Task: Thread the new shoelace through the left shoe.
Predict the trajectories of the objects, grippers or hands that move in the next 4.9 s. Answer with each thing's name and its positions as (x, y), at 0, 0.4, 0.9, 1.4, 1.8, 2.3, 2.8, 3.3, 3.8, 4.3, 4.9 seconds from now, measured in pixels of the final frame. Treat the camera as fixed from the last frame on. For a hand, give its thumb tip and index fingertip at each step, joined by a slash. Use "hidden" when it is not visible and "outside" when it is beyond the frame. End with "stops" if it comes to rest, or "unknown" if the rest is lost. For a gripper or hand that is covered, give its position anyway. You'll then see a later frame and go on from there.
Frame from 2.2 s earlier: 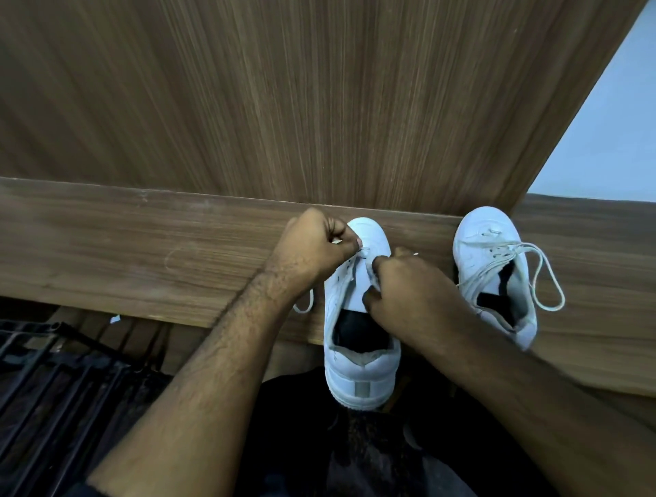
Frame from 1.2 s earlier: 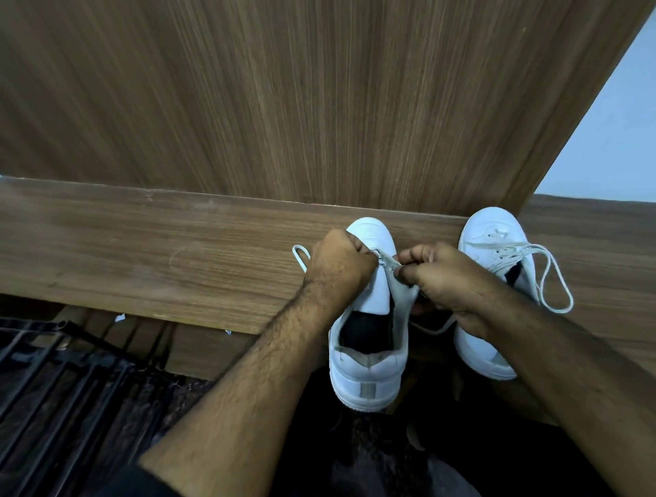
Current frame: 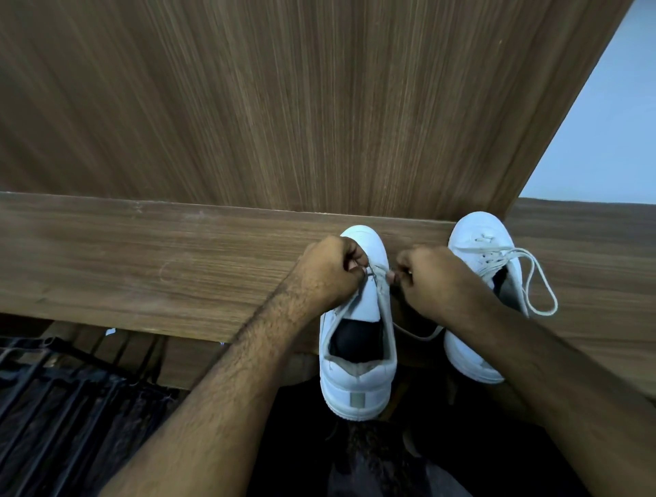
white shoelace: (380, 272) (408, 274) (415, 260) (385, 272) (401, 295) (407, 304) (388, 269) (416, 280) (415, 270) (405, 256) (406, 314)
left hand: (358, 266)/(362, 272) (357, 262)/(363, 246) (363, 255)/(365, 231) (359, 261)/(387, 272) (378, 290)/(378, 267) (378, 289)/(387, 241) (377, 290)/(383, 242) (393, 211)/(392, 223) (399, 210)/(401, 241) (332, 196)/(326, 220) (372, 206)/(364, 244)
right hand: (392, 268)/(407, 283) (433, 183)/(421, 198) (431, 190)/(419, 202) (391, 270)/(394, 286) (392, 263)/(410, 287) (380, 249)/(382, 260) (379, 273)/(392, 280) (419, 170)/(417, 226) (435, 167)/(424, 179) (502, 176)/(512, 168) (365, 241)/(373, 259)

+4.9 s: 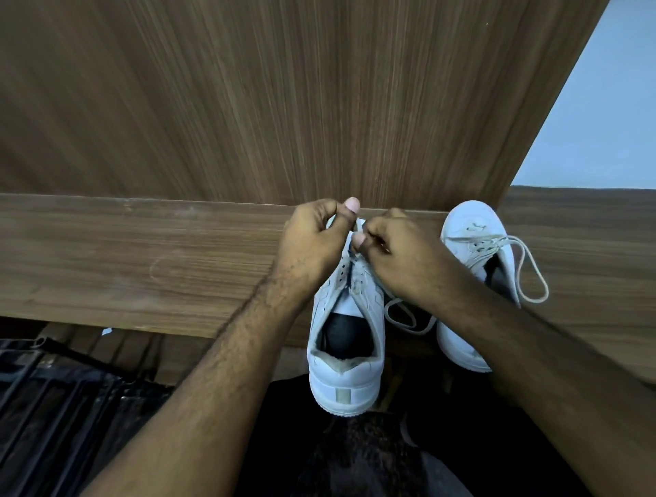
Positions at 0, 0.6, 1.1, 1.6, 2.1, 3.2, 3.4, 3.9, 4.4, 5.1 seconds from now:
white sneaker: (347, 317) (347, 317) (347, 317) (347, 317) (347, 316) (377, 324) stops
white shoelace: (395, 304) (396, 304) (394, 283) (394, 296) (390, 295) (366, 271) (367, 267) (363, 267) (376, 262) (363, 267)
left hand: (357, 196)/(351, 235) (362, 210)/(357, 231) (366, 214)/(348, 210) (359, 227)/(355, 229) (348, 259)/(341, 259) (350, 267)/(350, 276) (352, 268)/(349, 277) (347, 274)/(349, 278) (352, 262)/(356, 273) (299, 218)/(310, 224)
right hand: (352, 232)/(361, 250) (356, 226)/(348, 211) (375, 218)/(369, 232) (360, 233)/(356, 230) (376, 252)/(367, 256) (374, 259)/(373, 257) (377, 259)/(373, 265) (369, 263)/(375, 264) (361, 264)/(383, 263) (371, 221)/(383, 243)

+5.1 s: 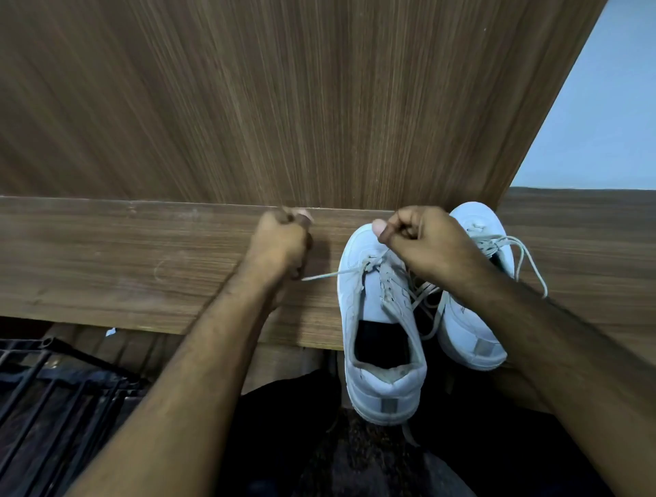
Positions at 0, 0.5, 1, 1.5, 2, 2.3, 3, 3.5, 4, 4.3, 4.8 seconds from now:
white sneaker: (380, 322) (380, 322) (380, 322) (380, 322) (379, 323) (379, 324) (378, 324) (356, 320) (346, 306) stops
white shoelace: (364, 267) (352, 261) (357, 261) (360, 279) (321, 270) (327, 313) (356, 271) (351, 264) (362, 246) (336, 233) (392, 267)
left hand: (301, 219)/(312, 225) (264, 177)/(272, 189) (334, 226)/(342, 238) (359, 271)/(344, 282) (316, 214)/(315, 220) (366, 257)/(349, 270) (351, 261)/(332, 267) (330, 248)/(316, 264) (371, 193)/(378, 227) (293, 162)/(303, 163) (355, 215)/(332, 205)
right hand: (372, 222)/(383, 244) (360, 220)/(369, 238) (368, 235)/(369, 238) (363, 258)/(367, 261) (368, 271)/(366, 264) (363, 270)/(368, 259) (382, 280)/(389, 286) (379, 260)/(374, 262) (378, 202)/(372, 204) (388, 196)/(383, 219) (385, 206)/(366, 191)

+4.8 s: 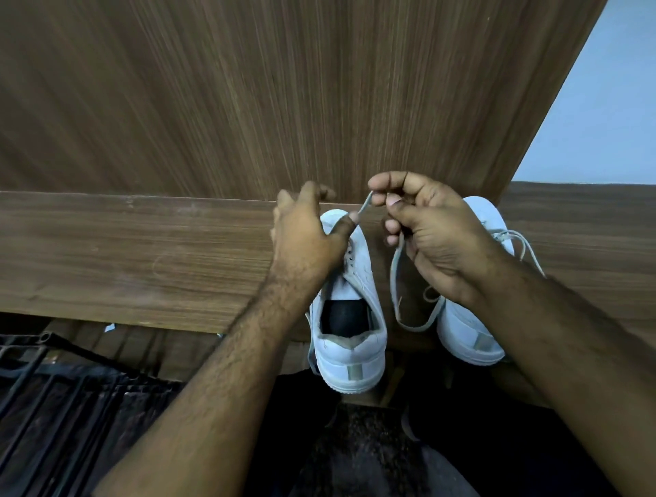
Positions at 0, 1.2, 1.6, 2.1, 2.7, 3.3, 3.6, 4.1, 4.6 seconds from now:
white sneaker: (346, 301) (346, 301) (346, 302) (359, 312) (364, 317) stops
white shoelace: (394, 261) (375, 268) (385, 267) (353, 253) (345, 266) (345, 267) (346, 267) (339, 267) (329, 272)
left hand: (356, 209)/(333, 199) (361, 208)/(359, 247) (351, 259)/(342, 253) (326, 276)/(334, 268) (334, 279)/(337, 272) (333, 268)/(343, 276) (348, 261)/(343, 277) (275, 213)/(285, 209) (317, 220)/(319, 245)
right hand: (386, 200)/(368, 185) (364, 225)/(356, 237) (371, 226)/(377, 245) (374, 256)/(372, 265) (357, 257)/(359, 262) (353, 261)/(359, 271) (344, 255)/(357, 264) (377, 195)/(390, 229) (348, 262)/(343, 252)

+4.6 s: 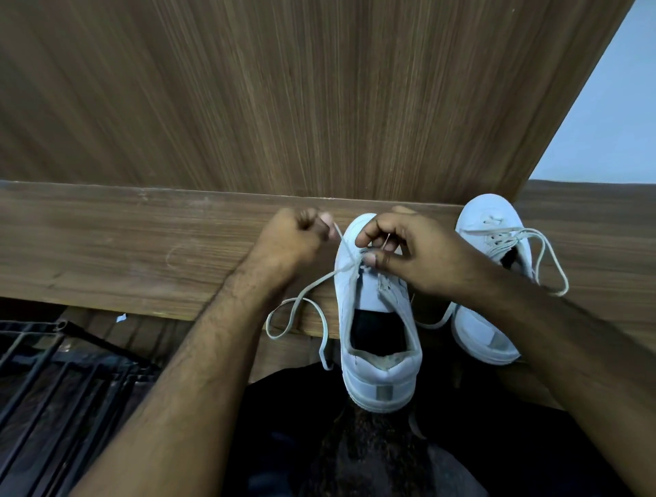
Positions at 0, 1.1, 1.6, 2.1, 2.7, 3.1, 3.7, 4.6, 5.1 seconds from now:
white shoelace: (343, 266) hidden hidden (328, 302) (363, 257) (349, 269) (349, 251) (337, 267) (346, 264)
right hand: (362, 257)/(358, 247) (343, 267)/(354, 256) (351, 248)/(373, 272) (355, 244)/(375, 268) (380, 174)/(369, 224) (354, 202)/(346, 221) (369, 198)/(363, 216) (365, 228)/(355, 229) (375, 220)/(380, 225)

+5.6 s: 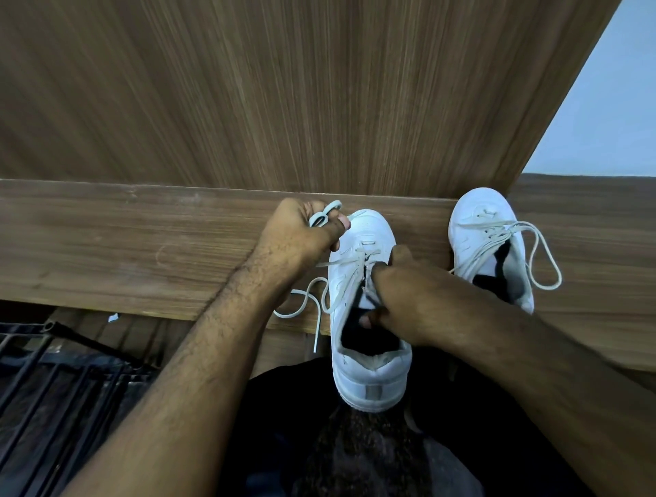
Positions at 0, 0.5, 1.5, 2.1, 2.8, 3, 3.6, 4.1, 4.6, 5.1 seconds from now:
white sneaker: (369, 310) (373, 308) (385, 310) stops
white shoelace: (337, 262) (354, 244) (382, 256) (391, 257) (387, 256) (377, 258) (381, 256) (406, 240) (383, 258) (377, 257)
left hand: (345, 216)/(339, 232) (368, 243)/(350, 261) (384, 264)/(369, 273) (384, 253)/(373, 262) (359, 172)/(351, 202) (321, 140)/(328, 136) (340, 158)/(387, 180) (347, 159)/(373, 211) (386, 218)/(371, 244) (354, 259)/(339, 268)
right hand: (359, 316)/(378, 291) (381, 265)/(375, 262) (399, 262)/(394, 270) (396, 260)/(388, 269) (436, 171)/(426, 184) (416, 201)/(414, 216) (434, 168)/(423, 187) (424, 179)/(416, 196) (404, 234)/(410, 253) (403, 213)/(405, 238)

